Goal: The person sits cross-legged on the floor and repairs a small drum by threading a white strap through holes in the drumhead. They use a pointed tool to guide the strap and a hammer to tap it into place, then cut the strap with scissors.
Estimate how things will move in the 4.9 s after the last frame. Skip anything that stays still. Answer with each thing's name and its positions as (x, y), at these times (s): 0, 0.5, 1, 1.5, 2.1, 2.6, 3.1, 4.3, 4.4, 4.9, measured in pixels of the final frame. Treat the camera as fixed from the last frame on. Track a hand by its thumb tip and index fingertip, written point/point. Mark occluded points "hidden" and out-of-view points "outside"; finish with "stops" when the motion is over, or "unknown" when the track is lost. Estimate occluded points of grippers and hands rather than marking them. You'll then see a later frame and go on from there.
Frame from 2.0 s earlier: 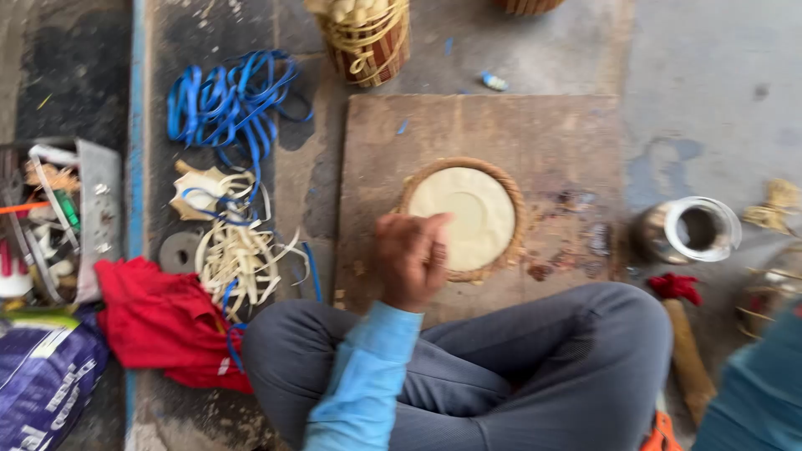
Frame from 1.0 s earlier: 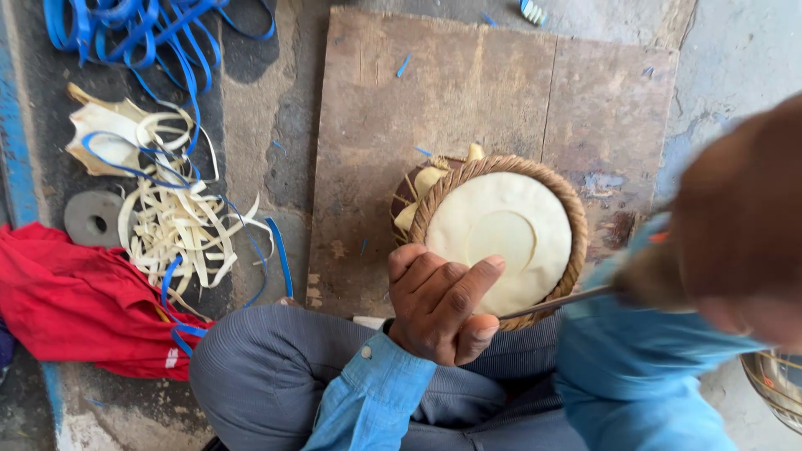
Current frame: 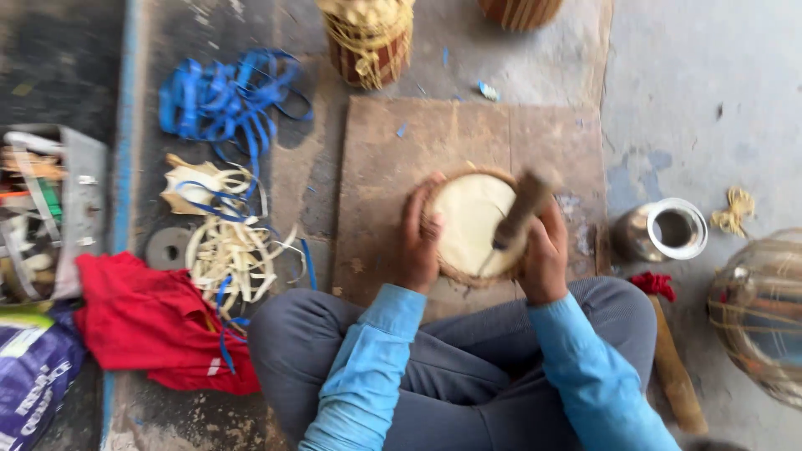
small drum with braided rim: (476, 225) (500, 222) (495, 235) stops
blue plastic strap: (222, 319) (222, 319) (258, 297) (201, 305) (290, 380) (372, 338) (356, 353) (261, 350) stops
tangle of white hide strips: (232, 257) (232, 257) (232, 257) (232, 257) (232, 257) (232, 257) (232, 257) (257, 245) (256, 244) (241, 242)
left hand: (438, 214)/(435, 177) (460, 219)/(431, 186) (245, 292)/(229, 290) (190, 314)/(199, 291) (246, 406)/(245, 384) (224, 307)/(197, 279) (147, 339)/(118, 311) (243, 253)/(243, 253) (246, 259)/(244, 258) (242, 275)/(229, 267)
right hand: (528, 216)/(524, 186) (555, 199)/(549, 183) (570, 279)/(559, 278) (518, 313)/(512, 304) outside/(341, 430) (534, 415)/(524, 413) (536, 359)/(512, 367) (351, 242)/(345, 214) (364, 257)/(359, 234) (381, 282)/(373, 279)

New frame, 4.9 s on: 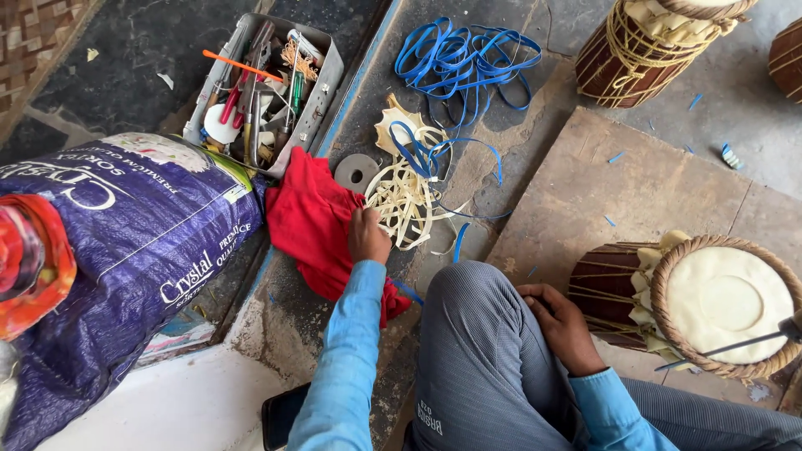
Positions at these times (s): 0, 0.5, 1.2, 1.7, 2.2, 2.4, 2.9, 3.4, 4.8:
white hide strap: hidden hidden (446, 253) (566, 328) (615, 407) (622, 432) (632, 442) (620, 438) (638, 450)
tangle of white hide strips: (401, 200) (392, 172) (380, 182) (419, 217) stops
left hand: (382, 229)/(377, 216) (389, 191)/(393, 191) (367, 208)/(377, 205) (440, 305)/(455, 289) (618, 336)/(621, 315) (645, 347)/(647, 320) (619, 301)/(622, 280) (593, 304)/(601, 292) (594, 317)/(592, 310)
right hand: (528, 300)/(517, 293) (544, 314)/(536, 303) (480, 302)/(478, 294) (574, 383)/(558, 352) outside outside outside outside outside

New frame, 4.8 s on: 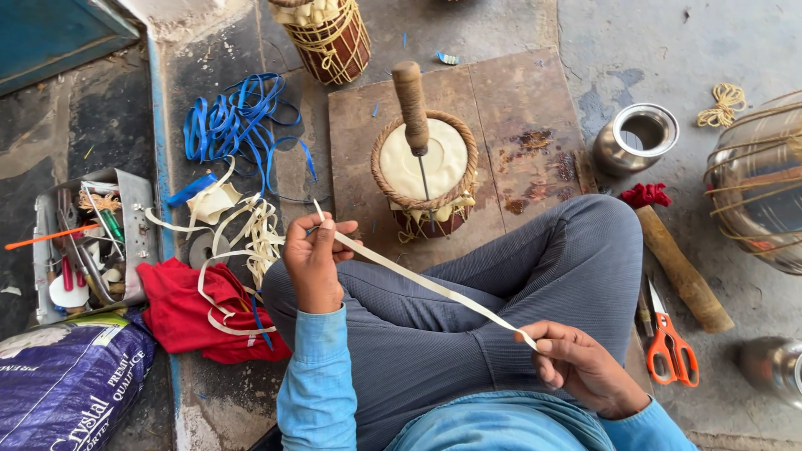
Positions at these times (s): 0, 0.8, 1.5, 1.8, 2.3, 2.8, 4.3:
awl with wooden handle: (416, 130) (416, 130) (416, 130) (416, 130) (426, 134) (479, 96) (495, 299)
white hide strap: (424, 281) (420, 342) (429, 322) (440, 308) (437, 323) (434, 307) (448, 227)
left hand: (326, 220)/(327, 217) (413, 240)/(423, 229) (429, 239)/(431, 232) (433, 237)/(435, 234) (438, 240)/(424, 214) (453, 240)/(457, 226) (443, 249)/(462, 242)
right hand: (541, 341)/(519, 339) (516, 369)/(497, 354) (511, 354)/(490, 300) (441, 143)/(451, 88) (406, 97)/(406, 74) outside (445, 190)/(448, 185)

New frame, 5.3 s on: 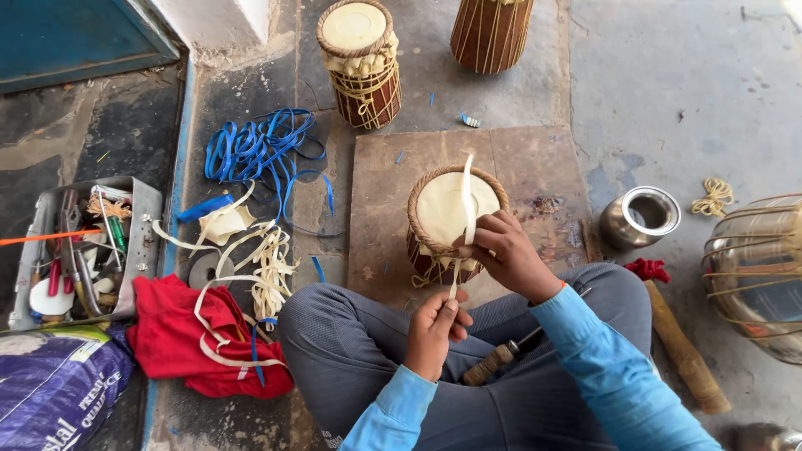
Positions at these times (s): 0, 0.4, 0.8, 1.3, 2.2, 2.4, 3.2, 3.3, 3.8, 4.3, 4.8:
small drum with braided rim: (454, 220) (454, 220) (454, 220) (454, 220) (458, 191) (454, 183) (447, 187) (447, 190) (449, 195) (450, 199) (425, 195)
awl with wooden handle: (504, 356) (504, 356) (504, 356) (525, 347) (682, 183) (696, 160) (540, 159) (536, 174) (531, 171) (498, 162) (442, 185)
white hide strap: (467, 225) (492, 207) (500, 196) (464, 171) stops
left hand: (453, 297)/(466, 295) (454, 271)/(465, 274) (463, 267)/(470, 276) (456, 269)/(458, 270) (447, 200)/(445, 189) (443, 203)/(444, 191) (436, 212)/(446, 194) (435, 214)/(447, 196) (436, 212)/(446, 198) (433, 205)/(442, 190) (434, 198)/(442, 189)
right hand: (464, 251)/(469, 239) (481, 228)/(475, 231) (474, 232)/(480, 234) (474, 387)/(482, 372) (668, 188)/(700, 179) (684, 168)/(710, 157) (543, 146)/(550, 130) (546, 151)/(553, 135) (540, 155)/(538, 139) (513, 124)/(503, 111) (499, 120)/(479, 112)

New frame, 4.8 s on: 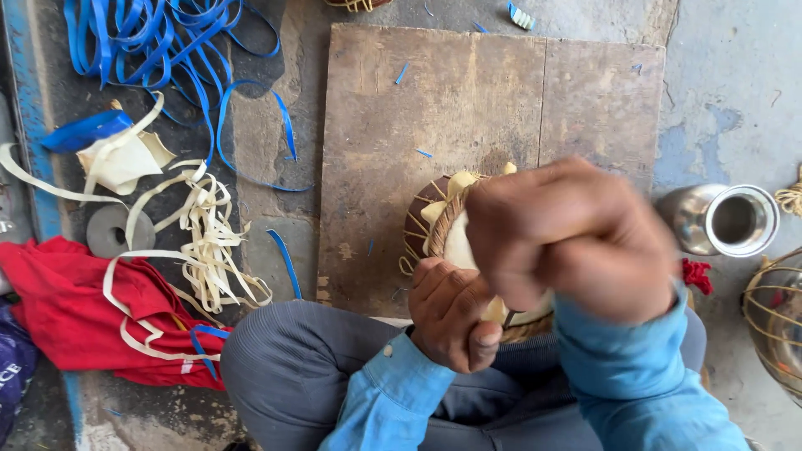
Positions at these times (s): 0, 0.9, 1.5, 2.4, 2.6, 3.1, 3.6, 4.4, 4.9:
small drum with braided rim: (457, 232) (506, 242) stops
awl with wooden handle: (511, 307) (586, 260) stops
white hide strap: hidden hidden hidden hidden hidden (131, 209) (67, 344) (216, 404) outside
tangle of white hide strips: (207, 244) (193, 224) (204, 210) (204, 236) (205, 212) (201, 226) (181, 267) stops
left hand: (493, 328)/(500, 278) (214, 198)/(210, 199) (236, 194)/(233, 190) (122, 236)/(101, 232) (217, 184)/(212, 183) (159, 223)/(137, 195) (11, 290)/(7, 272) outside (352, 393)/(362, 395)
right hand: (673, 235)/(621, 174) (602, 271)/(598, 265) (580, 284)/(582, 271) (480, 355)/(470, 344) (488, 341)/(484, 327) (445, 370)/(440, 355) (110, 401)/(117, 394) outside outside

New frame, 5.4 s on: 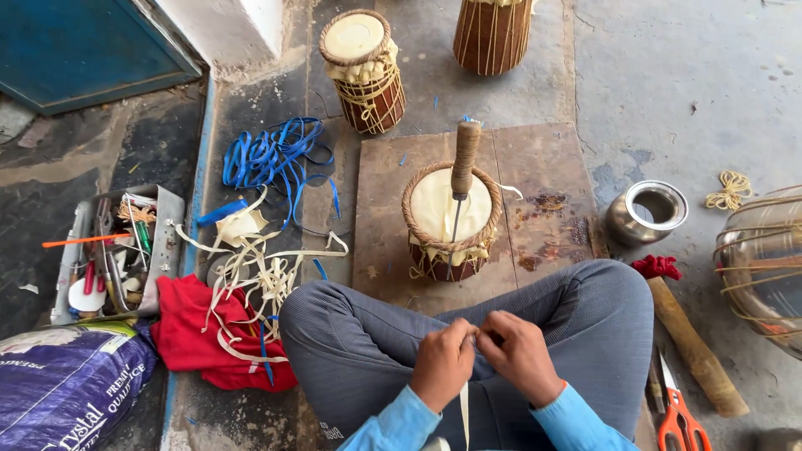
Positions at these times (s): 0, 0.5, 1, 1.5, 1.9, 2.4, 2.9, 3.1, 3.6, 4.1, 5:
small drum with braided rim: (451, 219) (451, 219) (451, 219) (451, 219) (451, 219) (451, 219) (430, 207) (433, 207) (440, 203) (463, 207) (453, 214)
awl with wooden handle: (462, 178) (462, 178) (462, 178) (462, 178) (462, 178) (461, 181) (450, 167) (445, 152) (451, 133) (466, 218) (489, 341)
white hide strap: (465, 395) (428, 366) (444, 366) (427, 353) (440, 368) (437, 355) (416, 341) (424, 343) (419, 323) (464, 285) (462, 272)
left hand: (472, 334)/(474, 331) (425, 290)/(435, 280) (430, 286)/(441, 276) (449, 284)/(448, 278) (439, 284)/(437, 279) (451, 281)/(446, 274) (459, 274)/(468, 238) (461, 268)/(469, 241) (457, 252)/(466, 234) (460, 260)/(473, 250) (476, 293)/(463, 297)
right hand: (480, 334)/(489, 334) (514, 290)/(521, 290) (510, 292)/(515, 291) (493, 306)/(490, 295) (457, 436)/(447, 423) (450, 139)/(450, 123) (444, 151)/(433, 129) (442, 118)/(421, 109) (468, 65)/(421, 57) unknown

